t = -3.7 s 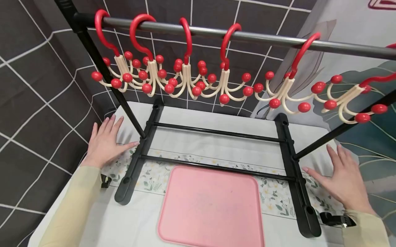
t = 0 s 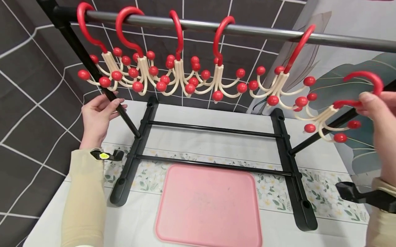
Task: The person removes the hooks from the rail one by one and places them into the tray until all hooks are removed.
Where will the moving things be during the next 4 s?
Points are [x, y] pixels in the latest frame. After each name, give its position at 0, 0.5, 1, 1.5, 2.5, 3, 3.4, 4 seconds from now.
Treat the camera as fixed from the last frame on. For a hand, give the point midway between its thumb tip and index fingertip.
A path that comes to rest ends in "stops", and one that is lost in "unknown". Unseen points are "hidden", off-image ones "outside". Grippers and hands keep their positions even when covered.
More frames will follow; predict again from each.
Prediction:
red and cream multi-prong hook: hidden [283, 133] [241, 152] [209, 168] [182, 184] stops

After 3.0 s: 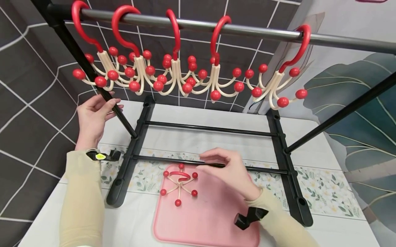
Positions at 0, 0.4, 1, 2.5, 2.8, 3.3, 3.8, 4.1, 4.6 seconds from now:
red and cream multi-prong hook: [277, 79] [277, 79] [277, 79] [278, 78] [281, 76] [295, 72] [296, 84] [285, 102] [255, 128]
right hand: [202, 163] [250, 131] [322, 76] [315, 46] [322, 42] [341, 38] [343, 54] [321, 80] [277, 115]

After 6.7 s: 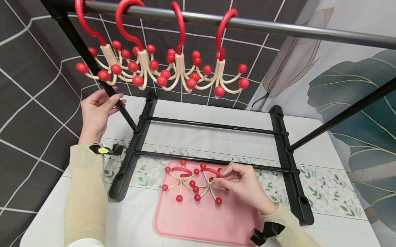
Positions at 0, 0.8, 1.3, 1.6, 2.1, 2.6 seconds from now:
right hand: [221, 180] [219, 181] [232, 163] [250, 145] [264, 104] [236, 54]

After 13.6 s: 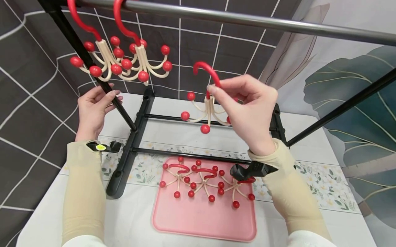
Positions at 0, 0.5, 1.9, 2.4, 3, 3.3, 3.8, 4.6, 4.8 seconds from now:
red and cream multi-prong hook: [209, 104] [200, 136] [175, 208] [173, 208] stops
right hand: [217, 85] [206, 126] [180, 207] [179, 208] [179, 209] [181, 206] [211, 166] [221, 81] [197, 68]

